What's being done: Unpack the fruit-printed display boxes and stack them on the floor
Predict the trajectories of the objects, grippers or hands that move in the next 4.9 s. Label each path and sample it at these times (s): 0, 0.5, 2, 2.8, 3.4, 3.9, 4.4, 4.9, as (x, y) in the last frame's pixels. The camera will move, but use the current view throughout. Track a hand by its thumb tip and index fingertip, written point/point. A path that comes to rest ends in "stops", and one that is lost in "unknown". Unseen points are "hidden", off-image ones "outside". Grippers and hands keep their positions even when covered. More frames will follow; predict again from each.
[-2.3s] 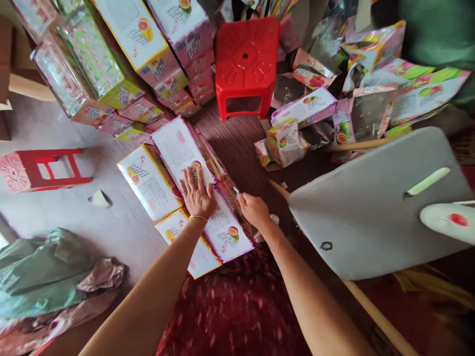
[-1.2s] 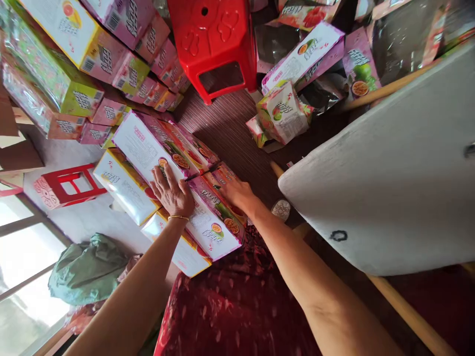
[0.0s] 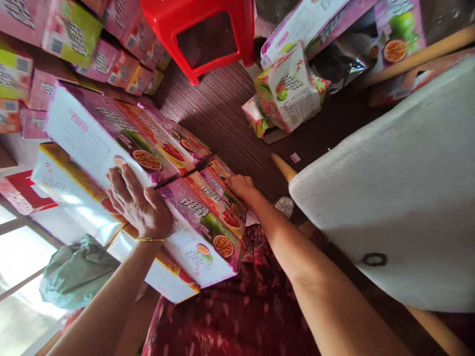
small utility knife: hidden hidden hidden (161, 197) (112, 211) outside (67, 210) (117, 212)
left hand: (152, 189)/(122, 167) (152, 192)/(122, 169) (153, 189)/(123, 168) (145, 199)/(123, 172) (91, 221)/(112, 201) outside/(22, 278) (73, 212)/(76, 220) (115, 220)/(130, 221)
right hand: (227, 184)/(230, 187) (231, 172)/(234, 177) unknown

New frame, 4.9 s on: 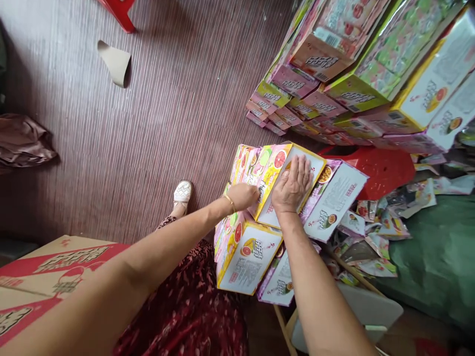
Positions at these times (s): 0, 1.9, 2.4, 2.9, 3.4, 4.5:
small utility knife: (259, 190) (235, 157) (232, 154) (216, 174) (188, 236) (218, 213)
left hand: (255, 194)/(250, 200) (233, 161)/(232, 167) (231, 156)/(230, 161) (216, 176)/(214, 182) (186, 239)/(185, 249) (218, 223)/(218, 228)

